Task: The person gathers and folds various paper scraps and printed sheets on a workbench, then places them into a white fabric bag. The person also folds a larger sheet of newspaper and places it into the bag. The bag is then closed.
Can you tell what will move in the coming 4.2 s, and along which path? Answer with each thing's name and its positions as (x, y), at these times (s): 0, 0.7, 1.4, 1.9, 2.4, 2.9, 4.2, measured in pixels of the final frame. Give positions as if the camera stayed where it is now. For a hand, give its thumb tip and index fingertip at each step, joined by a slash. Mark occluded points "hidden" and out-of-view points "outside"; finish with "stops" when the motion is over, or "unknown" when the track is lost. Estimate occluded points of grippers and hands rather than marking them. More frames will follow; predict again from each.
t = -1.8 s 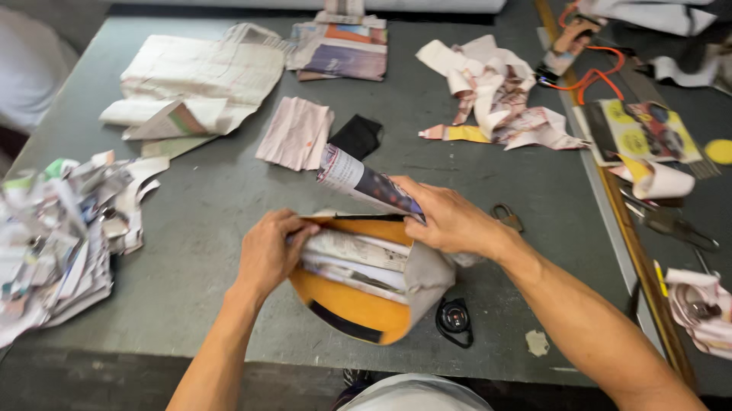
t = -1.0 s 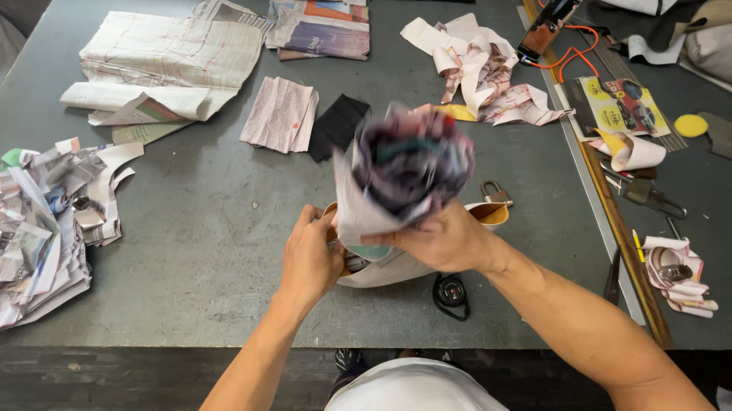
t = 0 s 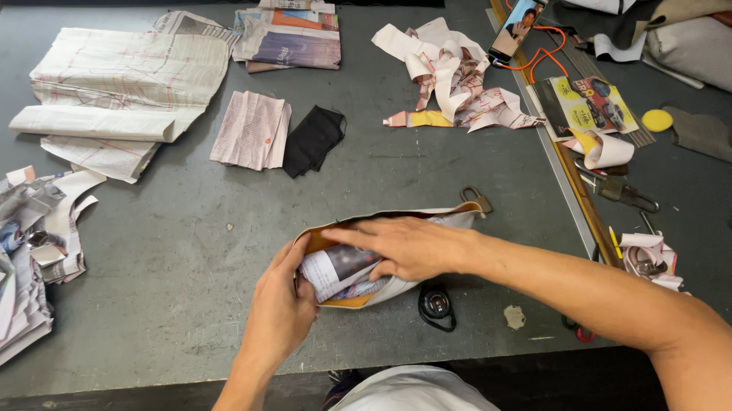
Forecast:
white fabric bag with yellow lining: (383, 260) (377, 260) (414, 288) (288, 244) (300, 264) (285, 268) hidden
rolled bundle of newspaper: (341, 268) (340, 275) (399, 288) hidden hidden hidden hidden
black tape measure: (436, 304) (436, 304) (436, 304) (436, 304) (436, 304) (436, 304) (549, 209)
left hand: (299, 278)/(304, 227) (315, 277)/(323, 231) (386, 253)/(397, 229) (286, 276)/(290, 268) (329, 310)/(331, 299) (338, 321)/(331, 303) unknown
right hand: (375, 280)/(329, 237) (354, 280)/(318, 263) (431, 315)/(417, 297) (332, 276)/(319, 266) (358, 308)/(357, 302) (351, 317)/(344, 303) (540, 216)/(539, 201)

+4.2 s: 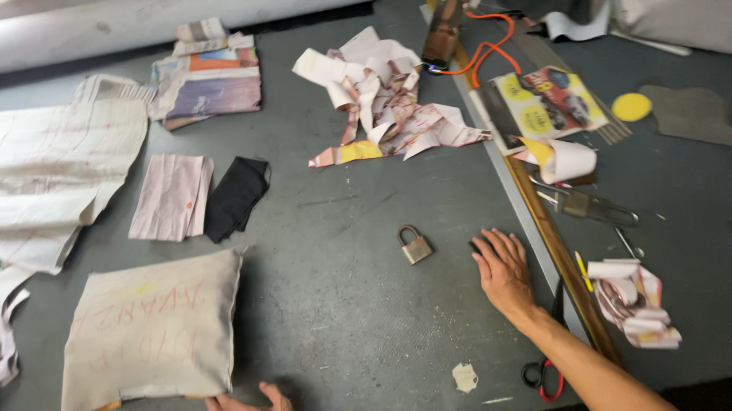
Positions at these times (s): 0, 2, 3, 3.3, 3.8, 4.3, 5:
black tape measure: (483, 247) hidden (511, 257) stops
pile of pink and white paper cutouts: (383, 100) (368, 116) (373, 221) (357, 267) (353, 289) (338, 352) (379, 399)
curved pink paper strip with red edge: hidden hidden hidden hidden hidden (370, 189) (382, 178)
wide pink and white paper strip: hidden (360, 48) (366, 150) (368, 183) stops
right hand: (471, 258)/(470, 240) (373, 171)/(379, 151) (353, 212)/(366, 195) (392, 233)/(391, 219) (370, 235)/(368, 214) (387, 199)/(366, 160) (441, 151)/(409, 124)

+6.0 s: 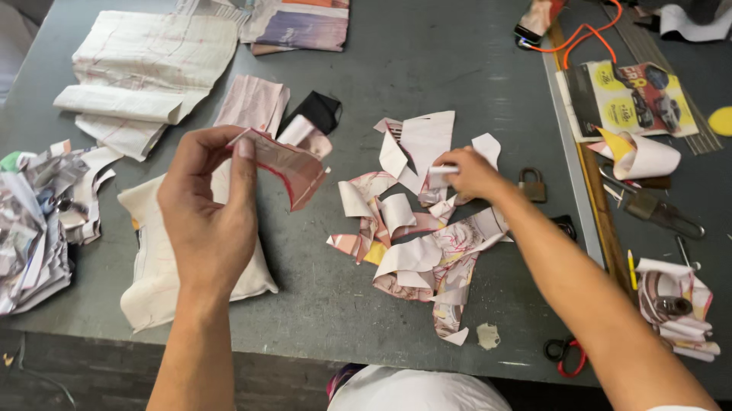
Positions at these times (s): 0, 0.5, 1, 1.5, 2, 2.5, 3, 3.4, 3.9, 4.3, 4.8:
curved pink paper strip with red edge: (286, 162) (377, 188) (407, 177) (383, 149) (379, 147) (365, 136) (306, 130) (316, 141) (310, 150) (261, 149) (300, 156)
wide pink and white paper strip: (429, 146) (462, 96) (440, 162) (454, 113) (410, 131) (369, 137) (317, 135) (321, 145) (315, 155) (267, 152) (306, 159)
pink striped paper strip with yellow tip: hidden hidden hidden hidden hidden hidden hidden hidden hidden (420, 161) (459, 123)
left hand: (252, 143)/(251, 140) (397, 183)/(396, 175) (426, 152)/(425, 139) (389, 108)/(388, 98) (384, 90)/(372, 69) (330, 75)/(335, 71) (219, 46)/(226, 41) (263, 68)/(253, 61) (205, 54)/(197, 39) (171, 101)/(175, 94) (272, 110)/(276, 105)
right hand: (445, 179)/(436, 159) (477, 88)/(462, 56) (489, 66)/(507, 20) (446, 53)/(440, 46) (397, 70)/(408, 63) (364, 161)/(376, 107) (370, 191)/(365, 144) (344, 179)/(347, 153) (378, 218)/(372, 208) (443, 209)/(433, 185) (482, 84)/(481, 62)

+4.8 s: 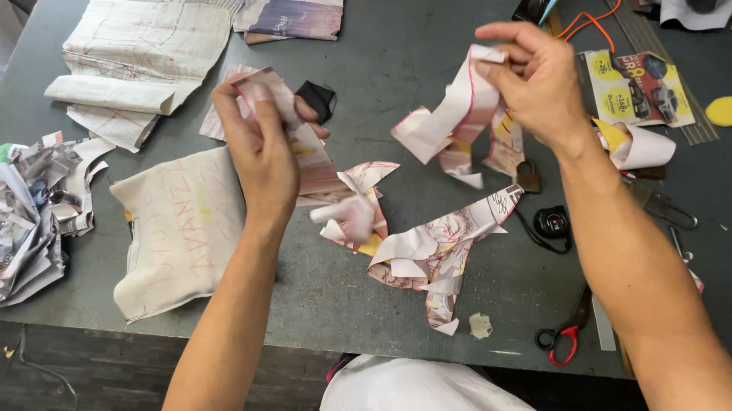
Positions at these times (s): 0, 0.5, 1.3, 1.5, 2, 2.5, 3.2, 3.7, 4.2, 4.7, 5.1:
curved pink paper strip with red edge: (292, 143) (361, 141) (401, 150) (384, 151) (364, 144) (384, 156) (409, 163) (377, 119) (337, 103) (321, 124) (384, 131)
wide pink and white paper strip: (297, 146) (364, 141) hidden hidden hidden hidden hidden hidden hidden hidden hidden
pink striped paper strip with yellow tip: (457, 108) (458, 109) (434, 151) (417, 152) (394, 136) (443, 171) (424, 164) (386, 119) (339, 103) (325, 124) (388, 131)
yellow and white paper strip with red marks: (506, 139) (504, 118) (480, 125) (478, 128) (499, 150) (488, 167) (470, 166) (423, 161) (419, 174) (451, 180) (429, 160)
left hand: (261, 94)/(265, 89) (356, 96)/(363, 95) (422, 99)/(411, 100) (401, 94)/(389, 91) (367, 96)/(359, 94) (394, 116)/(387, 108) (421, 117)/(432, 104) (341, 50)/(355, 29) (264, 26)/(289, 13) (277, 71)/(293, 69) (366, 94)/(382, 90)
right hand: (482, 67)/(481, 44) (491, 58)/(486, 59) (462, 118)/(459, 101) (480, 109)/(480, 100) (498, 102)/(499, 89) (441, 118)/(448, 103) (424, 93)/(432, 96) (386, 174)/(390, 154) (388, 179)/(389, 168) (444, 143)/(438, 121) (414, 110)/(409, 114)

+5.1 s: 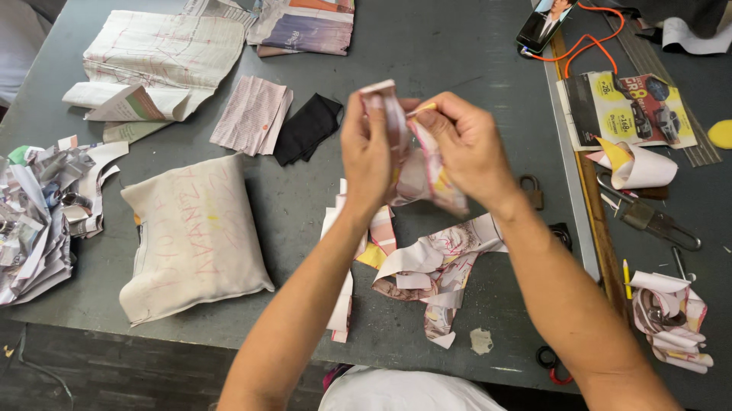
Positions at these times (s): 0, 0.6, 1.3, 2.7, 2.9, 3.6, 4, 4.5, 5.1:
yellow and white paper strip with red marks: (435, 166) (424, 156) (381, 127) (214, 154) (244, 148) (307, 166) (320, 169) (368, 197) hidden
pink paper strip with red writing and yellow tip: hidden hidden hidden (352, 227) (410, 167) (405, 215) (394, 183) (415, 218) (376, 197)
left hand: (375, 101)/(391, 97) (402, 114)/(415, 110) (344, 86)/(356, 78) (137, 95)/(152, 89) (180, 95)/(197, 93) (268, 108)/(283, 107) (293, 116)/(306, 116) (350, 124)/(359, 114) (357, 121)/(364, 112)
right hand: (421, 117)/(416, 120) (422, 107)/(423, 99) (380, 168)/(382, 142) (366, 225)/(350, 207) (415, 180)/(412, 169) (417, 237)/(418, 205) (436, 180)/(418, 176) (363, 131)/(341, 97) (375, 104)/(378, 38)

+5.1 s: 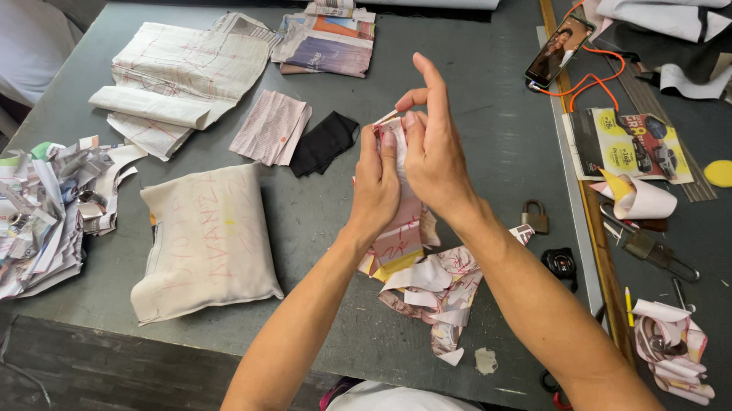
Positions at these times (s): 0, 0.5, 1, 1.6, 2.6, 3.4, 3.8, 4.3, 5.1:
pink paper strip with red writing and yellow tip: (400, 211) (395, 197) (431, 196) (330, 189) (339, 180) (397, 191) hidden hidden hidden
pale pink paper strip with dark print: hidden hidden hidden hidden (450, 175) (473, 210) (451, 226) (445, 227) (347, 166)
left hand: (387, 137)/(394, 130) (381, 128)/(384, 116) (391, 95)/(408, 86) (245, 84)/(242, 73) (306, 104)/(318, 92) (396, 121)/(411, 112) (410, 136)/(422, 118) (395, 136)/(414, 123) (296, 94)/(316, 84)
right hand: (409, 122)/(419, 63) (399, 138)/(412, 91) (408, 187)/(401, 172) (418, 273)/(418, 263) (487, 139)/(469, 121) (460, 138)/(449, 120) (426, 133)/(441, 107) (416, 142)/(429, 106) (536, 218)/(535, 212)

